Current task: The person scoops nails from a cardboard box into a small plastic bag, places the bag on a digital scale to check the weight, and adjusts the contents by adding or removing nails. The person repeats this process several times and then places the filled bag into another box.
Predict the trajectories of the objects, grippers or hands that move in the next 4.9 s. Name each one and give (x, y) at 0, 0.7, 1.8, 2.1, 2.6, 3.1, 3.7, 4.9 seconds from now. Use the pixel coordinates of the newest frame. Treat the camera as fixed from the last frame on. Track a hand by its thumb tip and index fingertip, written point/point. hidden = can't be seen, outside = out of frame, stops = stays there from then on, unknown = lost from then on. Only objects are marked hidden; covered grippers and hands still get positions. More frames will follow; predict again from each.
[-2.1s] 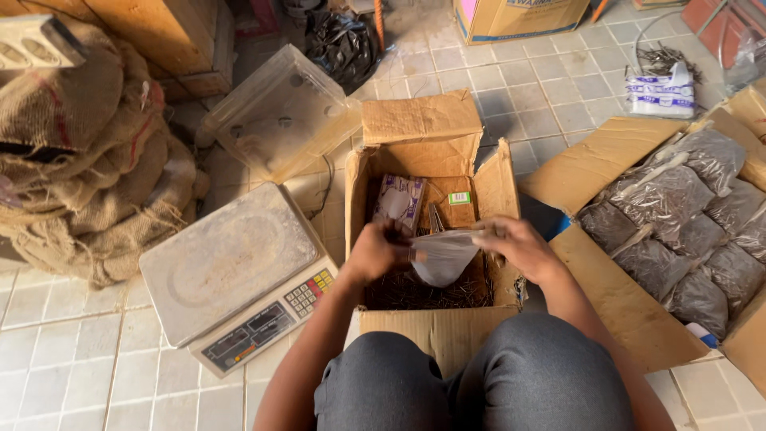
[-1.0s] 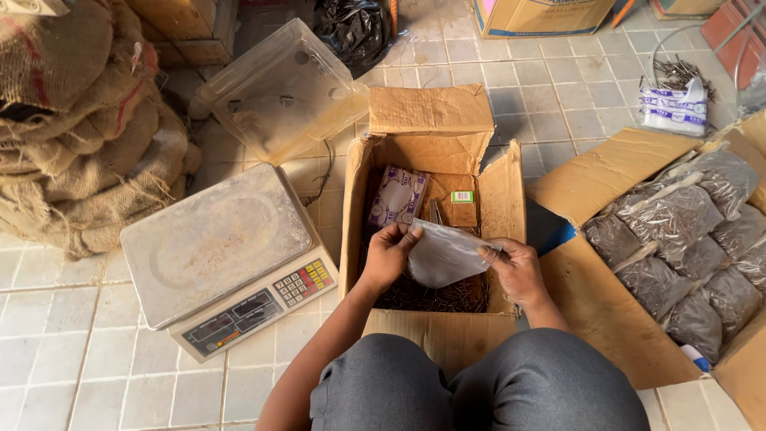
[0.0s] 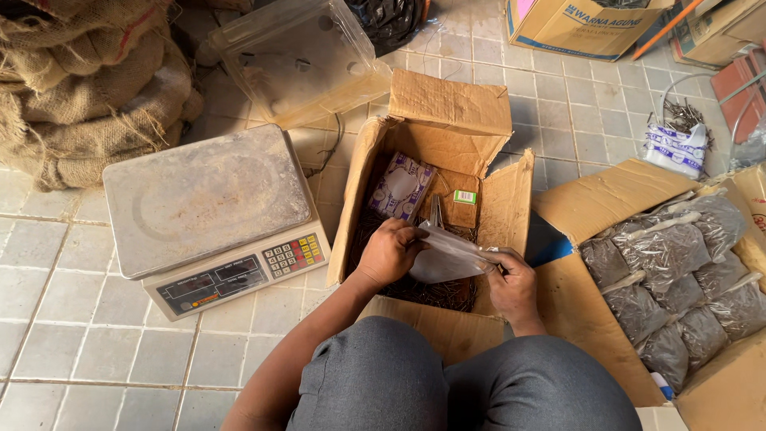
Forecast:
small clear plastic bag of nails: (445, 255) (442, 267) (444, 271) (442, 275) (443, 272) (445, 275) (441, 276) (438, 273)
left hand: (428, 245)/(426, 237) (423, 245)/(421, 239) (434, 261)/(435, 261) (425, 263)/(423, 255) (426, 268)/(430, 266) (434, 267)/(431, 269) (434, 266)/(420, 259) (421, 265)/(419, 266)
right hand: (476, 261)/(478, 252) (479, 259)/(485, 255) (466, 269)/(467, 267) (461, 283)/(463, 269) (463, 273)/(459, 274) (461, 278)/(462, 275) (453, 290)/(451, 279) (458, 278)/(461, 275)

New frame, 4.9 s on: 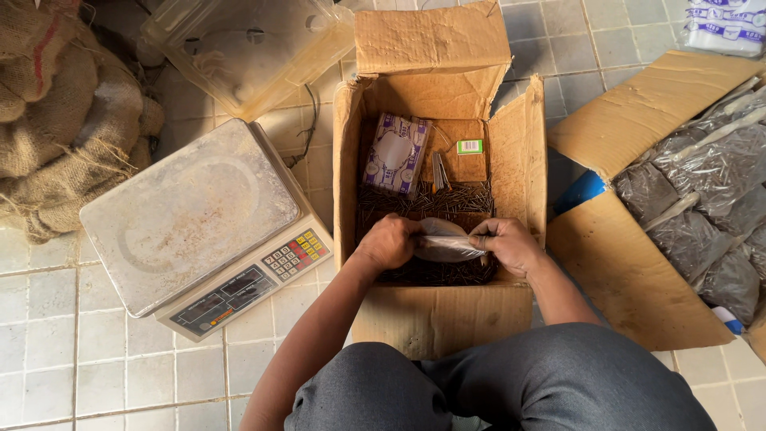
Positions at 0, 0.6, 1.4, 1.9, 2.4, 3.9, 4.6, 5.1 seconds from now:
left hand: (423, 239)/(423, 239) (429, 237)/(426, 232) (415, 245)/(405, 239) (415, 250)/(408, 252) (405, 239)/(402, 229) (409, 247)/(413, 239) (415, 251)/(402, 248) (412, 246)/(406, 251)
right hand: (468, 241)/(471, 237) (466, 250)/(457, 237) (465, 246)/(465, 247) (469, 256)/(468, 254) (463, 249)/(459, 250) (462, 241)/(463, 246) (461, 248)/(473, 254) (460, 252)/(457, 247)

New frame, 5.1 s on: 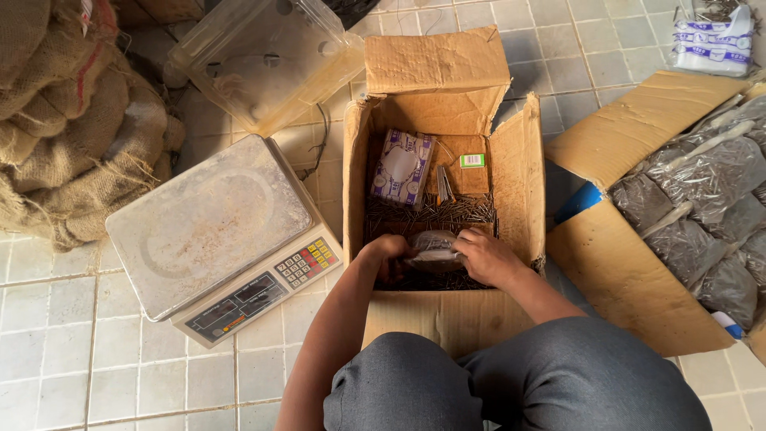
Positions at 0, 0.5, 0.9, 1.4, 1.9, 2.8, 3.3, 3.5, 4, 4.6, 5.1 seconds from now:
small clear plastic bag of nails: (432, 249) (434, 247) (448, 244) (444, 242) (438, 243) (432, 255) (433, 253) (437, 250) (444, 252) (447, 247) (442, 244)
left hand: (415, 255)/(409, 260) (409, 244)/(404, 240) (438, 249)/(441, 246) (430, 244)/(440, 239) (414, 248)/(425, 242) (408, 260)/(406, 264) (407, 269)/(407, 273) (404, 248)/(404, 234) (428, 253)/(438, 249) (438, 253)/(438, 245) (426, 246)/(440, 240)

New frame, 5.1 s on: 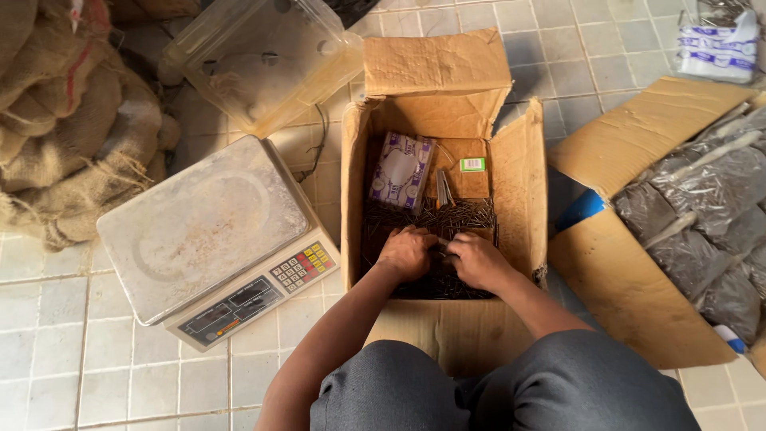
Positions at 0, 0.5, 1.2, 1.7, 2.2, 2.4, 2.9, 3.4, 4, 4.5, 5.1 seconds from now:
small metal stapler: (443, 189) (443, 189) (443, 189) (443, 189) (443, 189) (443, 189) (442, 184) (467, 196) (479, 230) (463, 246) (457, 252)
left hand: (424, 251)/(439, 246) (405, 253)/(417, 245) (409, 248)/(413, 247) (412, 249)/(400, 249) (432, 255)/(442, 247) (430, 246)/(442, 243) (432, 250)/(440, 247) stops
right hand: (450, 259)/(450, 257) (448, 253)/(451, 258) (453, 248)/(456, 251) (464, 247)/(452, 252) (461, 247)/(458, 253) (461, 243)/(453, 249) (429, 202)/(452, 189) (456, 207)/(464, 191) (462, 236)/(469, 228) (452, 260)/(447, 240) (452, 269)/(447, 246)

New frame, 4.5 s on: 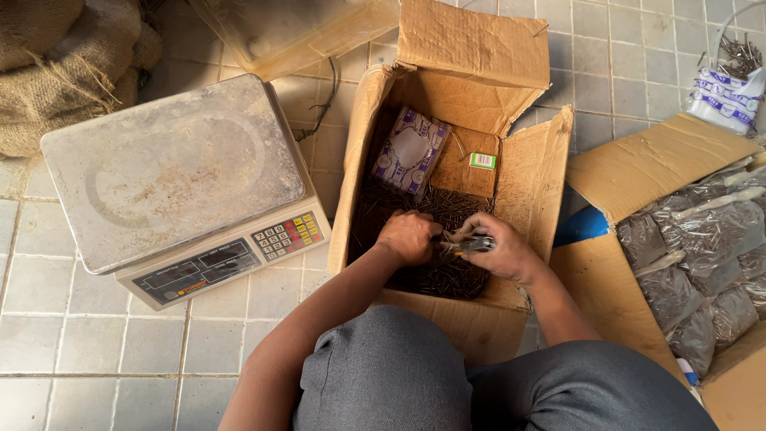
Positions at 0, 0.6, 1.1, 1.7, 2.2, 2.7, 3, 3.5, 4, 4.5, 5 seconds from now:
small clear plastic bag of nails: (446, 245) (440, 249) (439, 250) (441, 254) (434, 244) (429, 240) (426, 242) (427, 241) (424, 239) (418, 238) (402, 238)
small metal stapler: (474, 243) (461, 246) (459, 254) (459, 252) (461, 244) (451, 235) (445, 244) (439, 251) (435, 243) (440, 240) (413, 239)
left hand: (438, 242)/(438, 239) (439, 244)/(438, 239) (439, 246)/(438, 238) (439, 249)/(437, 246) (421, 248)/(426, 238) (409, 243)/(410, 240) (408, 242)/(417, 240) (417, 243)/(419, 239) (415, 244)/(418, 242) (401, 238)/(403, 236) (390, 235)/(397, 235)
right hand: (461, 256)/(459, 233) (454, 263)/(453, 239) (454, 264)/(448, 246) (452, 264)/(451, 251) (453, 259)/(450, 248) (444, 252)/(446, 235) (436, 257)/(436, 236) (436, 259)/(431, 243) (431, 252)/(431, 245) (431, 250)/(432, 240) (410, 253)/(405, 235)

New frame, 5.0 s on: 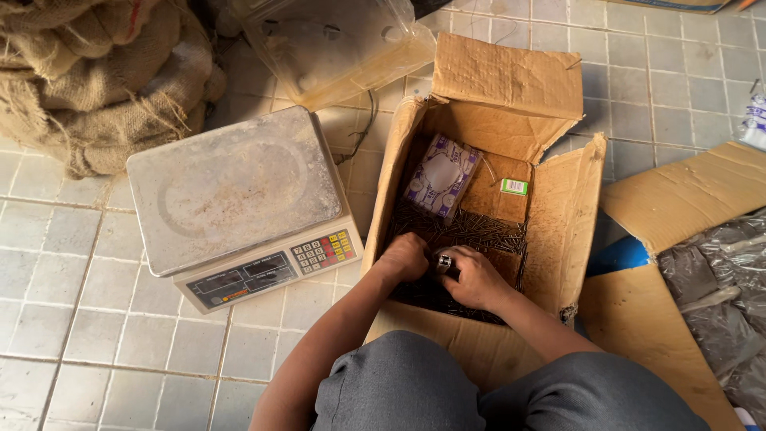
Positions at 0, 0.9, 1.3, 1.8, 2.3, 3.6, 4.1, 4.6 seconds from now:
small clear plastic bag of nails: (432, 261) (449, 277) (444, 271) (479, 275) (468, 226) (688, 279) (762, 278) (745, 284)
small metal stapler: (443, 262) (440, 265) (439, 261) (496, 232) hidden (597, 286) hidden hidden
left hand: (420, 257)/(427, 258) (432, 271)/(444, 255) (431, 266)/(439, 249) (455, 298)/(481, 263) (481, 223)/(466, 210) (702, 288)/(647, 246) (732, 272)/(732, 235) (711, 270)/(706, 242)
right hand: (439, 275)/(435, 258) (448, 274)/(443, 261) (445, 275)/(443, 259) (497, 250)/(506, 249) (488, 238)/(488, 229) (710, 291)/(679, 285) outside/(746, 292) outside/(746, 321)

